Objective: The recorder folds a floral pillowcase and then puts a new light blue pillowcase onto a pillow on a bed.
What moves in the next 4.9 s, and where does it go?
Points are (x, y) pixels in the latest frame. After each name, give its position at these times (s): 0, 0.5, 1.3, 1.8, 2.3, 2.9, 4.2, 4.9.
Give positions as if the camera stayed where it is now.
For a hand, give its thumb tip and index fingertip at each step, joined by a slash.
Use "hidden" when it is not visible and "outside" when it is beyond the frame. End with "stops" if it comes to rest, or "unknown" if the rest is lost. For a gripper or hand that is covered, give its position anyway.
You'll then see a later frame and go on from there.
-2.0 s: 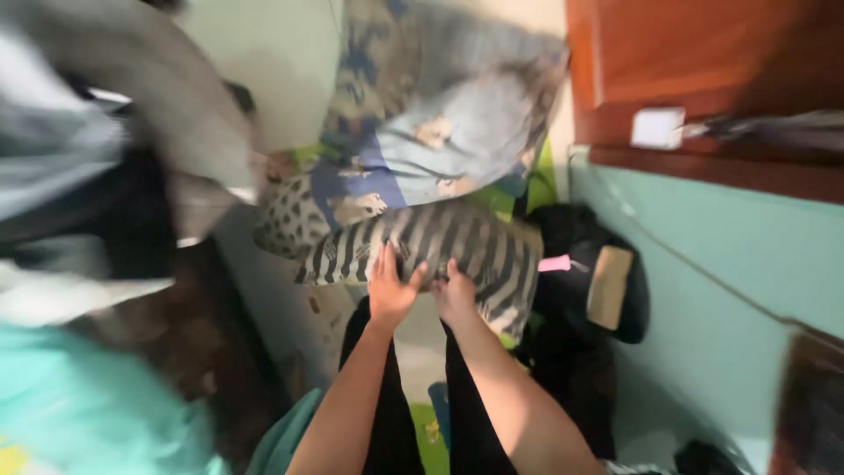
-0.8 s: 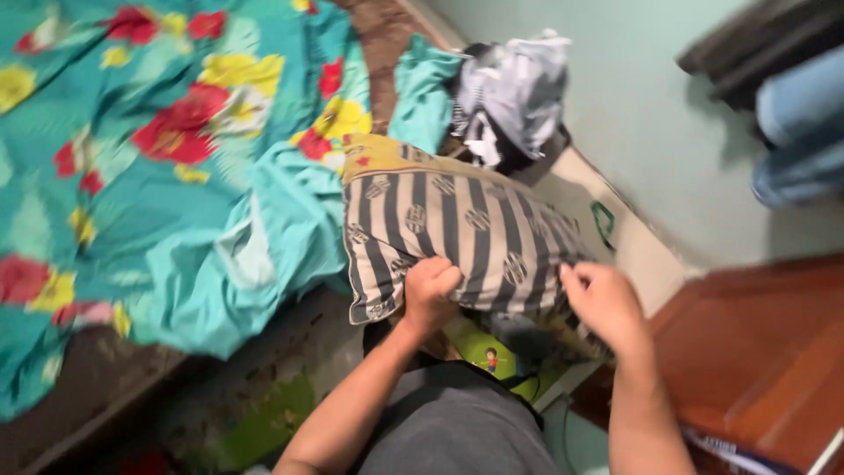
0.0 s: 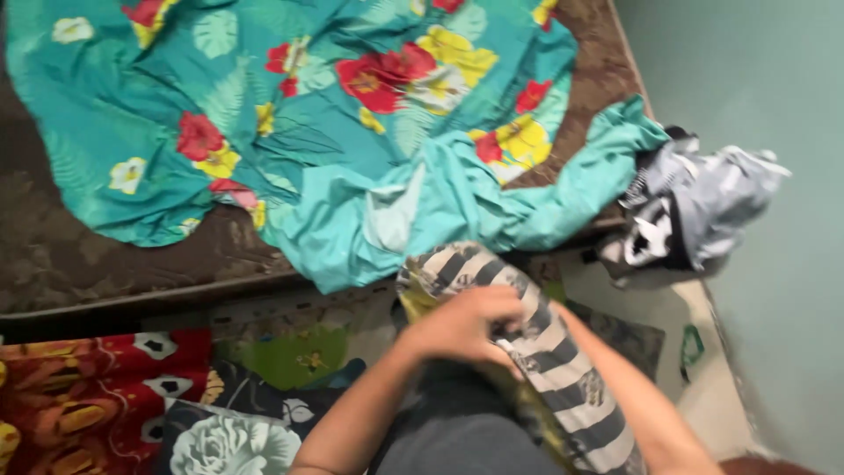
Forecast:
grey and beige striped pillow: (527, 363) (455, 314) (421, 282) (427, 250) (442, 259) (429, 237) (454, 238) (454, 270)
light blue pillowcase: (382, 222) (368, 196) (364, 158) (303, 146) (322, 151) (303, 151) (299, 150) (280, 208)
left hand: (516, 357)/(508, 326) (375, 213)/(367, 212) (320, 167)/(318, 160) (281, 192)/(280, 172) (289, 170)/(287, 167) (278, 249)/(272, 239) (363, 212)/(353, 215) (326, 245)/(315, 254)
right hand: (518, 249)/(506, 253) (454, 244)/(447, 242) (395, 222)/(394, 217) (394, 162)/(394, 162) (414, 196)/(400, 194) (392, 141)/(390, 128) (355, 221)/(345, 213) (419, 217)/(416, 227)

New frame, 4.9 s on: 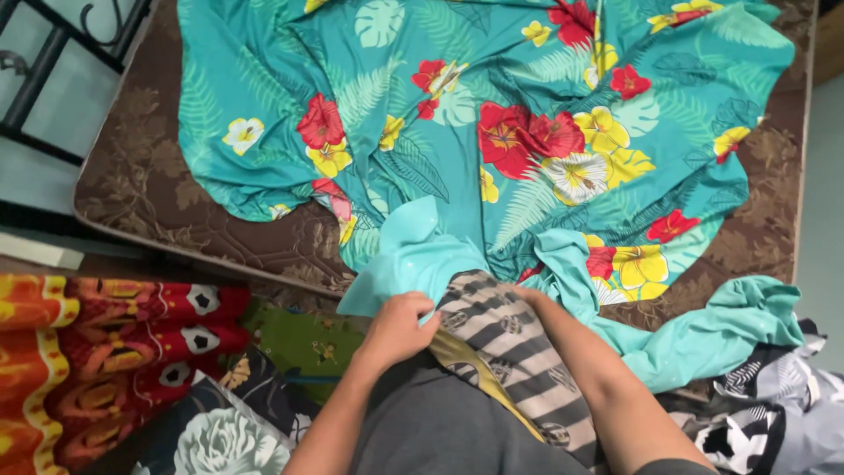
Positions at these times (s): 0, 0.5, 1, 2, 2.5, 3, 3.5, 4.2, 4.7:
grey and beige striped pillow: (508, 350) (514, 354) (527, 398) (524, 289) (561, 295) (537, 268) (531, 257) (468, 277) (457, 287)
light blue pillowcase: (411, 261) (432, 242) (447, 261) (615, 175) (601, 177) (526, 165) (429, 195) (376, 213) (365, 229)
left hand: (440, 315)/(424, 317) (489, 257)/(477, 224) (600, 323)/(602, 320) (475, 262)/(482, 250) (537, 288)/(543, 284) (518, 269)/(529, 249) (519, 270)/(520, 269) (392, 275)/(389, 260) (428, 228)/(430, 213)
right hand: (494, 285)/(485, 290) (514, 258)/(532, 256) (538, 274)/(544, 276) (601, 246)/(580, 232) (513, 265)/(532, 245) (485, 240)/(480, 230) (444, 257)/(446, 244) (469, 229)/(502, 202) (459, 275)/(462, 253)

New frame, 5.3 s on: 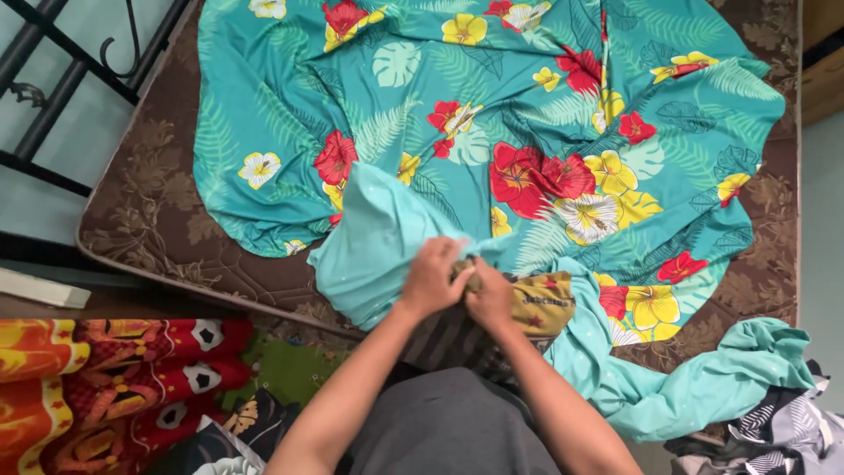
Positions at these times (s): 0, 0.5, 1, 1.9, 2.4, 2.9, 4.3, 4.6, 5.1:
grey and beige striped pillow: (468, 323) (466, 318) (460, 326) (460, 326) (454, 324) (454, 309) (499, 319) stops
light blue pillowcase: (382, 244) (393, 228) (390, 230) (382, 247) (394, 240) (401, 221) (484, 236) (483, 234) (472, 234)
left hand: (468, 269)/(466, 242) (461, 268)/(453, 246) (468, 257)/(470, 247) (477, 289)/(478, 283) (401, 201)/(401, 194) (441, 256)/(395, 209) (443, 296)/(443, 261) (481, 232)/(483, 200) (445, 129)/(432, 123)
right hand: (472, 280)/(474, 258) (478, 269)/(482, 256) (442, 283)/(457, 265) (453, 265)/(453, 264) (421, 277)/(411, 262) (453, 254)/(444, 238) (555, 262)/(548, 260) (531, 265)/(525, 254) (515, 272)/(503, 261)

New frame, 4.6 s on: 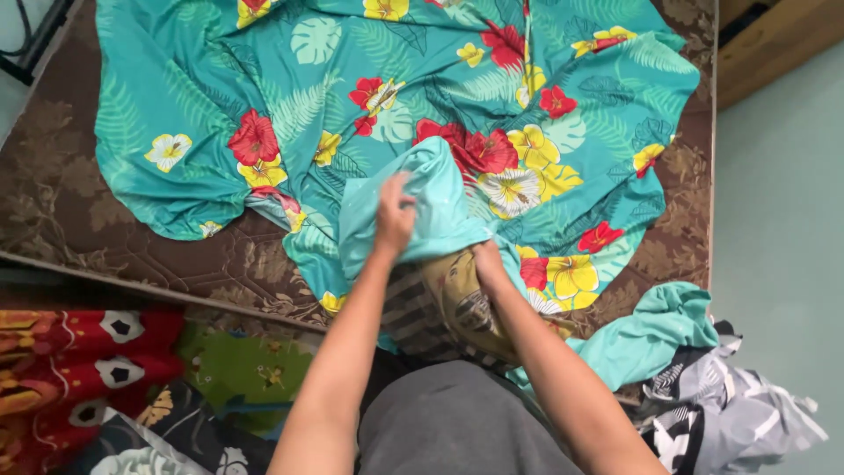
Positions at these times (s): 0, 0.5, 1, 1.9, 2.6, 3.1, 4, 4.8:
grey and beige striped pillow: (446, 290) (439, 293) (431, 301) (414, 313) (414, 315) (413, 319) (411, 310) (439, 313)
light blue pillowcase: (411, 208) (398, 208) (378, 207) (371, 216) (370, 225) (376, 225) (353, 202) (369, 217)
left hand: (409, 206)/(408, 173) (358, 98)/(345, 92) (415, 182)/(380, 169) (380, 157)/(382, 152) (343, 153)/(339, 149) (361, 147)/(360, 146) (415, 218)/(406, 196) (427, 293)/(406, 260)
right hand: (470, 240)/(465, 230) (450, 246)/(439, 237) (425, 249)/(415, 248) (371, 274)/(368, 235) (381, 261)/(373, 251) (379, 268)/(368, 258) (380, 246)/(382, 222) (395, 253)/(391, 227)

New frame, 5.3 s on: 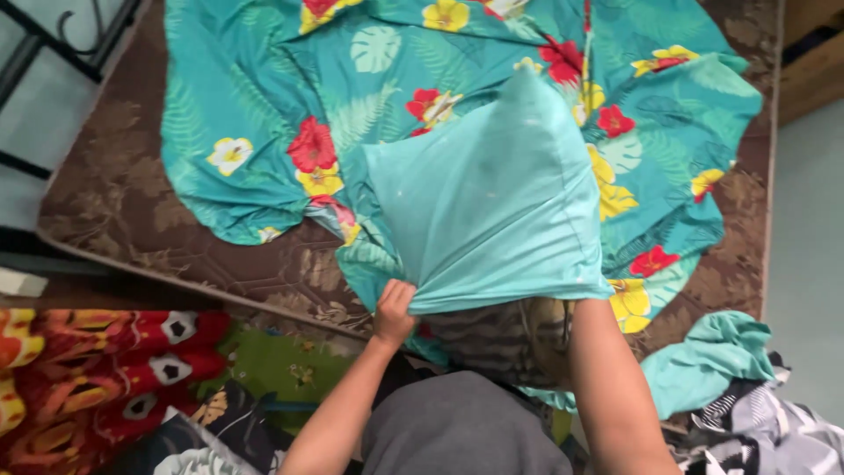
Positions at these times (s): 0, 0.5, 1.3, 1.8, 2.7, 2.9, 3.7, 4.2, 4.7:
grey and beige striped pillow: (494, 323) (502, 331) (516, 320) (503, 325) (531, 324) (516, 314) (489, 338) (475, 317) (456, 310)
light blue pillowcase: (494, 205) (509, 241) (529, 238) (511, 244) (536, 220) (525, 216) (532, 240) (498, 233) (498, 227)
left hand: (414, 297)/(412, 288) (465, 286)/(467, 277) (469, 289)/(471, 280) (439, 288)/(434, 272) (467, 301)/(471, 277) (475, 316)/(484, 303) (488, 313)/(492, 303) (462, 290)/(465, 265) (545, 313)/(553, 307)
right hand: (503, 258)/(503, 232) (538, 300)/(539, 275) (544, 280)/(550, 255) (551, 281)/(563, 264) (556, 282)/(559, 287) (554, 267)/(555, 270) (482, 291)/(482, 283) (523, 334)/(524, 343) (507, 308)/(514, 303)

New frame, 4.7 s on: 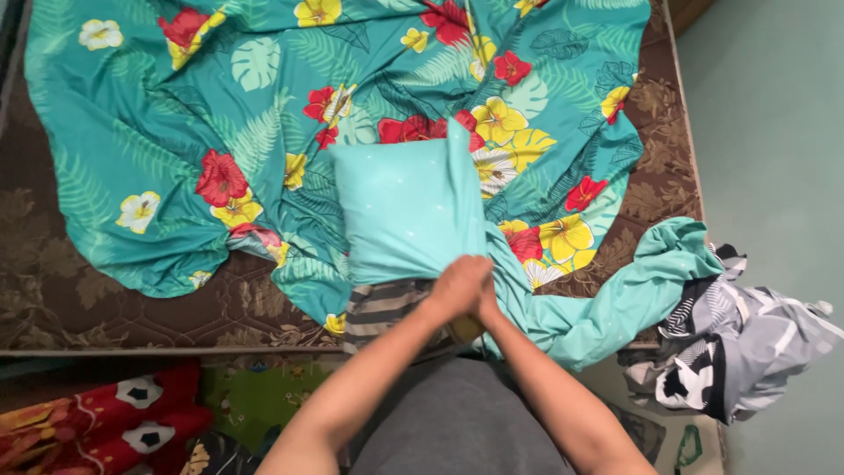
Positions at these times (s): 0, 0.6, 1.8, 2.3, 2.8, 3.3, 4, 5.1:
grey and beige striped pillow: (406, 297) (429, 272) (456, 288) (452, 258) (405, 269) (426, 261) (462, 234) (496, 251)
light blue pillowcase: (411, 208) (427, 196) (457, 200) (450, 148) (426, 193) (414, 192) (477, 156) (470, 204)
left hand: (480, 282)/(485, 274) (374, 266)/(362, 249) (401, 273)/(407, 257) (345, 260)/(315, 228) (377, 220)/(366, 207) (375, 252)/(375, 241) (380, 230)/(362, 211) (375, 263)/(384, 228)
right hand: (456, 281)/(463, 274) (499, 242)/(494, 246) (419, 286)/(426, 291) (525, 179)/(512, 185) (420, 257)/(448, 216) (476, 209)/(479, 209) (568, 199)/(562, 205) (424, 226)/(432, 200)

